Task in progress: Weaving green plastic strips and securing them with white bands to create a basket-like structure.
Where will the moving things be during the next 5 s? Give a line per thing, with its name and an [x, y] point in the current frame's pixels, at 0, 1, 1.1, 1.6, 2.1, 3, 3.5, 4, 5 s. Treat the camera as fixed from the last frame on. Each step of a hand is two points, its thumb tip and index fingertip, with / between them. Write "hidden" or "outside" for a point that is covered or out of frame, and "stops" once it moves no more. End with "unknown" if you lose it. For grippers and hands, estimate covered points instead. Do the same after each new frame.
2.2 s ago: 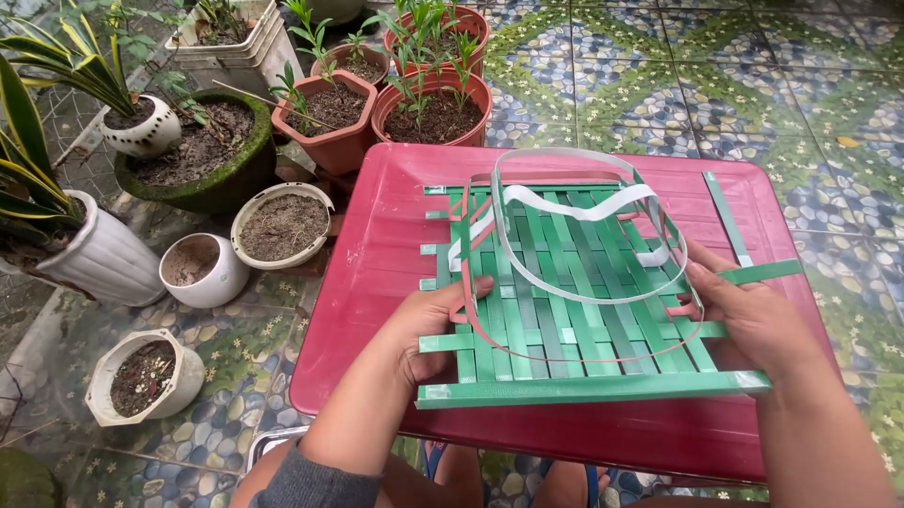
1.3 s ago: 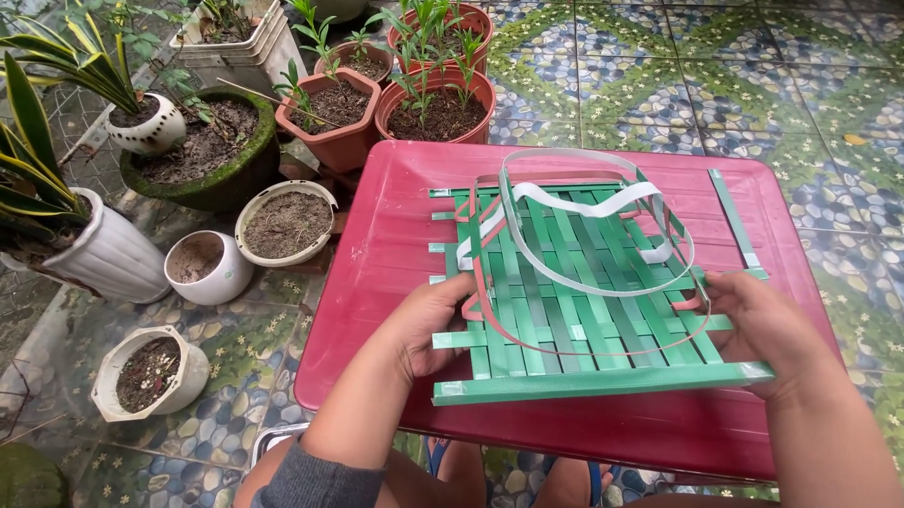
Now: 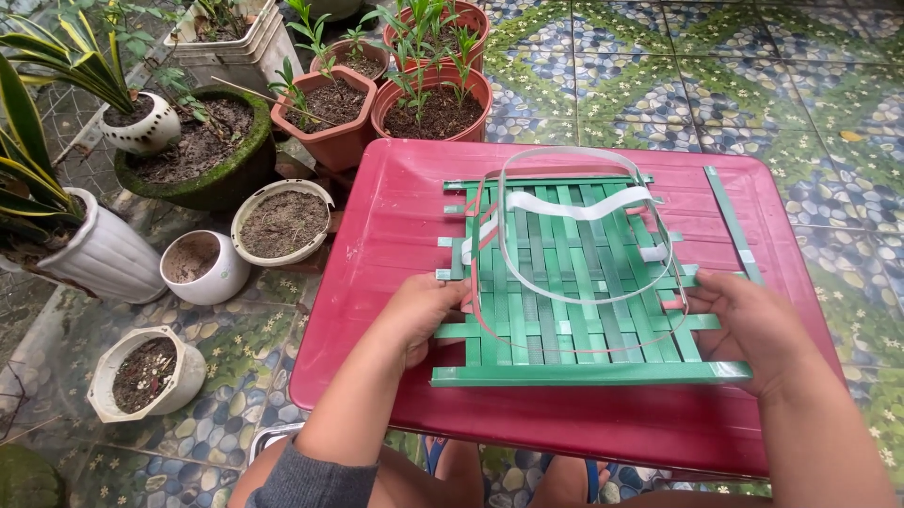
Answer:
woven green strip basket with white and pink loops: [568, 271] [557, 268] [560, 268] [564, 271] [571, 258] [567, 257] [607, 229] [600, 243] [590, 262]
left hand: [479, 284]/[485, 294] [438, 264]/[456, 273] [439, 266]/[456, 272] [448, 265]/[467, 277] [441, 253]/[447, 267] [433, 255]/[460, 270] [497, 281]/[517, 280] [434, 228]/[445, 253] [403, 227]/[436, 176]
right hand: [698, 270]/[684, 283] [680, 273]/[661, 289] [683, 276]/[663, 286] [688, 274]/[667, 287] [701, 258]/[676, 269] [696, 257]/[687, 271] [855, 236]/[717, 205] [732, 240]/[701, 232] [821, 233]/[764, 186]

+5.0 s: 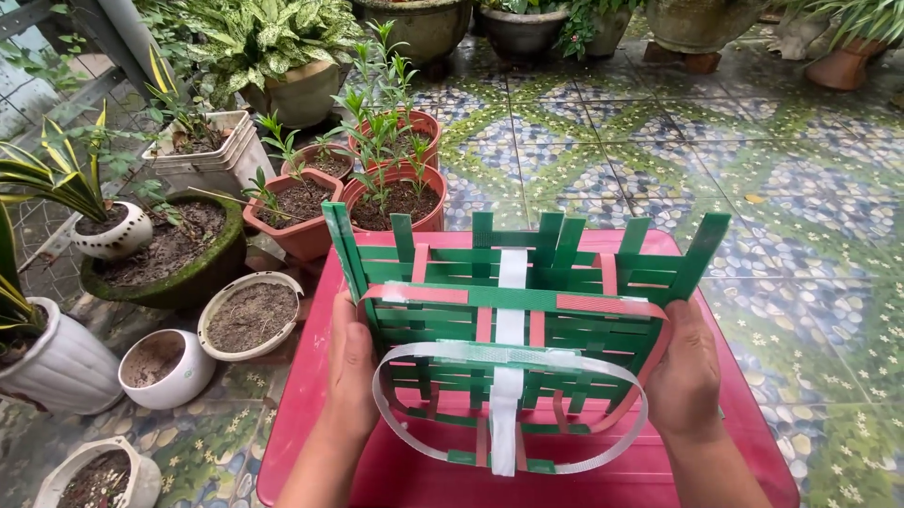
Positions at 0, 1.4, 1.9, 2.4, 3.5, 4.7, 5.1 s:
woven green strip basket with white and pink loops: [511, 339] [466, 286] [465, 305] [462, 317] [449, 316] stops
green plastic strip with white marks: [640, 294] [640, 294] [665, 321] [675, 297] [673, 322] [643, 358] [634, 362]
left hand: [354, 325]/[383, 279] [368, 328]/[378, 318] [422, 373]/[420, 354] [438, 390]/[430, 374] [469, 380]/[464, 372] stops
right hand: [679, 301]/[637, 267] [703, 295]/[651, 285] [687, 360]/[688, 343] [654, 326]/[656, 323] [597, 318]/[594, 331] [576, 341]/[574, 341] [577, 344]/[574, 341]

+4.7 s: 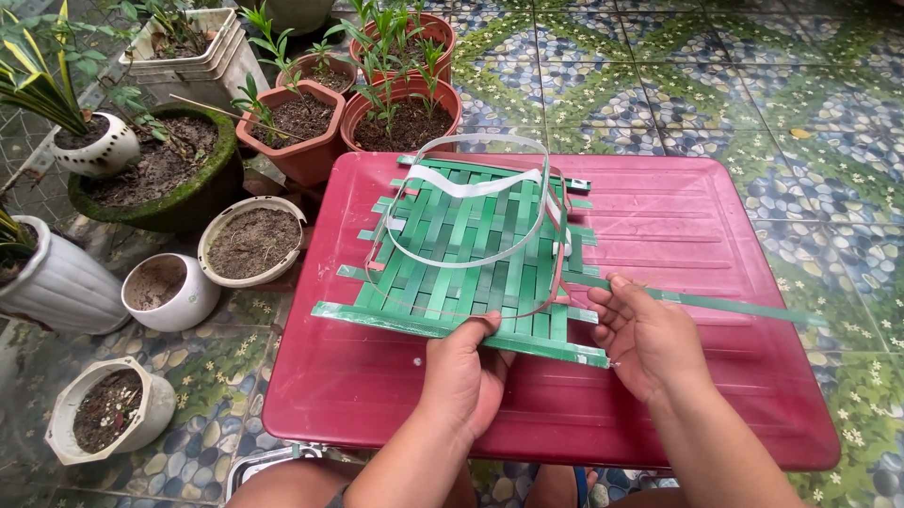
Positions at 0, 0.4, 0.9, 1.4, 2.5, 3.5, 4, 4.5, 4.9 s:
woven green strip basket with white and pink loops: [469, 251] [468, 252] [473, 254] [478, 255] [502, 264] [501, 265] [498, 264] [504, 256] [577, 249]
green plastic strip with white marks: [692, 299] [679, 304] [700, 297] [683, 297] [720, 326] [724, 328] [710, 317] [717, 291] [790, 204]
left hand: [499, 319]/[489, 301] [498, 318]/[489, 301] [504, 321]/[497, 303] [508, 325]/[495, 300] [514, 333]/[544, 350] [508, 380]/[520, 299] [505, 379]/[519, 304] [467, 362]/[499, 290] [540, 392]/[553, 297]
right hand: [615, 278]/[611, 278] [614, 281]/[610, 278] [611, 276]/[606, 275] [629, 281]/[616, 281] [609, 292]/[581, 292] [586, 302]/[557, 298] [584, 298]/[549, 299] [637, 267]/[593, 291] [730, 226]/[663, 244]

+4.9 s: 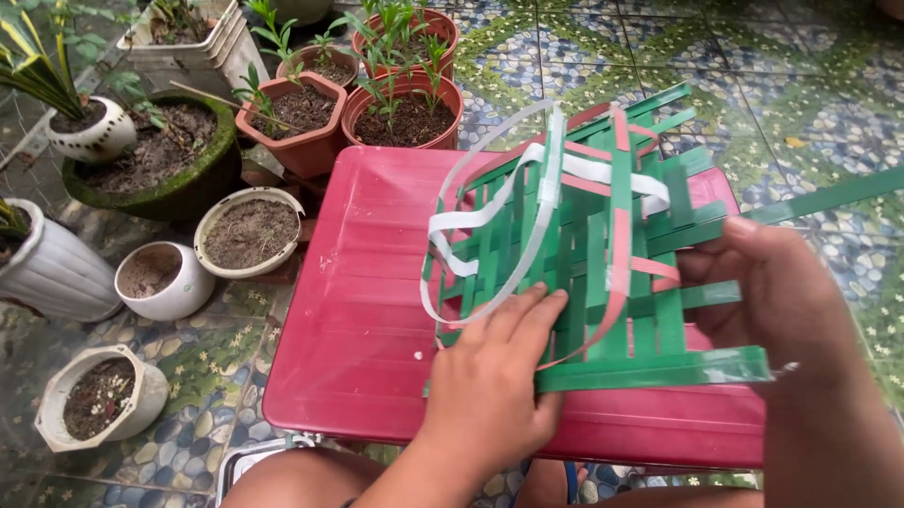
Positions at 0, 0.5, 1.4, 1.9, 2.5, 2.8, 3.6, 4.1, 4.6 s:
woven green strip basket with white and pink loops: [582, 247] [535, 234] [507, 225] [486, 217] [479, 212] [479, 211] [472, 207] [447, 204] [479, 201]
green plastic strip with white marks: [791, 209] [714, 176] [694, 126] [634, 110] [626, 79] [626, 60] [616, 66] [557, 27] [606, 71]
left hand: [541, 387]/[557, 294] [527, 386]/[514, 283] [506, 367]/[482, 284] [508, 375]/[474, 281] [498, 368]/[452, 274] [501, 369]/[454, 278] [484, 356]/[458, 295] [472, 360]/[444, 294] [486, 379]/[452, 269]
right hand: [733, 229]/[665, 245] [711, 143]/[661, 272] [627, 131]/[617, 187] [564, 81]/[577, 85] [586, 102]/[553, 116] [560, 110]/[549, 128] [567, 48]/[566, 63] [536, 76]/[495, 83] [626, 69]/[595, 186]

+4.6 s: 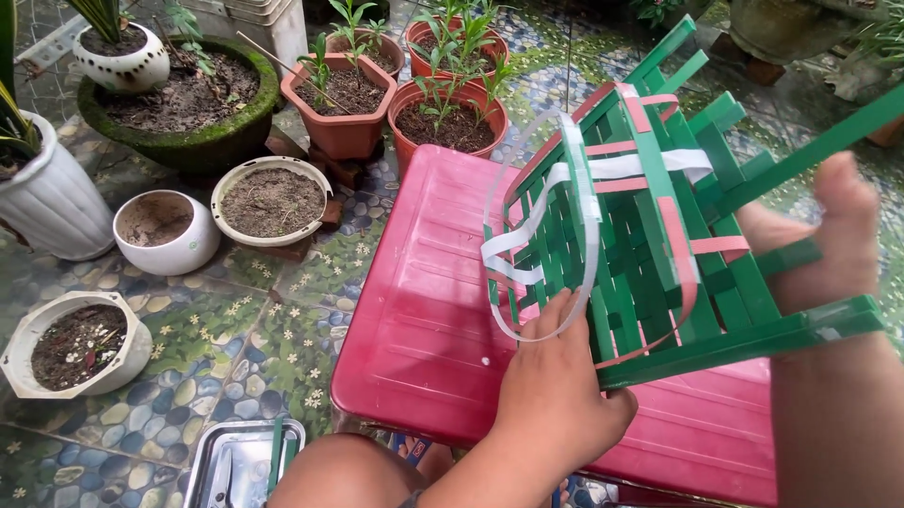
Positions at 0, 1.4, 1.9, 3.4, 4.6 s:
woven green strip basket with white and pink loops: [643, 233] [637, 262] [660, 299] [624, 311] [610, 314]
green plastic strip with white marks: [812, 152] [861, 221] [812, 347] [752, 318] [733, 320]
left hand: [623, 396]/[588, 288] [652, 439]/[600, 421] [554, 305]/[546, 309] [577, 325]/[569, 325] [564, 315]/[558, 316]
right hand: [837, 156]/[763, 244] [781, 240]/[794, 276] [763, 347]/[741, 351] [760, 310]/[714, 290] [731, 317]/[691, 300]

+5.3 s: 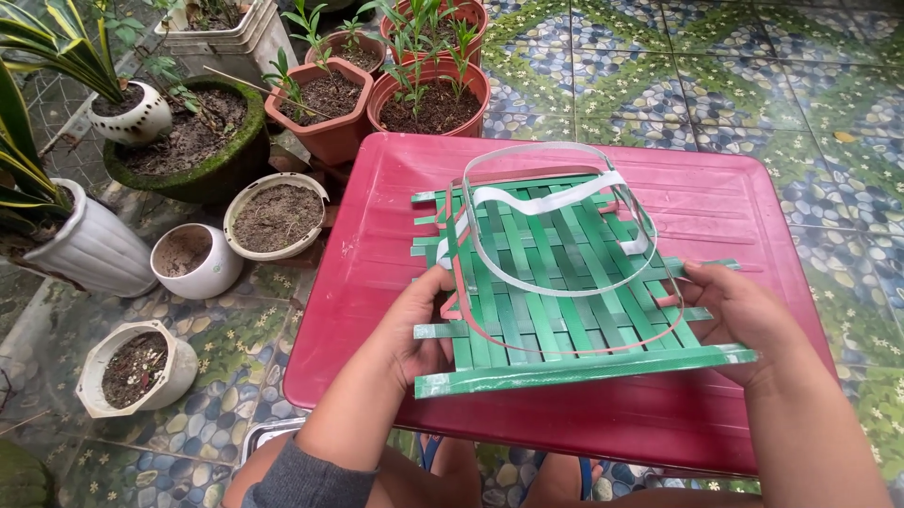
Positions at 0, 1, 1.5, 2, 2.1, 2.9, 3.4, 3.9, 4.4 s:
woven green strip basket with white and pink loops: [554, 274] [546, 274] [535, 274] [533, 270] [539, 272] [540, 270] [538, 267] [544, 266] [546, 268]
green plastic strip with white marks: [702, 268] [695, 273] [690, 268] [680, 273] [678, 272] hidden hidden hidden hidden
left hand: [467, 282]/[484, 283] [455, 287]/[462, 287] [451, 303]/[460, 300] [457, 284]/[440, 297] [444, 294]/[446, 297] [440, 268]/[447, 281] [420, 265]/[433, 276] [424, 275]/[432, 279] [428, 277]/[437, 281]
right hand: [684, 262]/[657, 272] [693, 269]/[672, 273] [686, 269]/[663, 271] [672, 270]/[661, 273] [703, 256]/[687, 282] [660, 276]/[643, 290] [669, 267]/[665, 275] stops

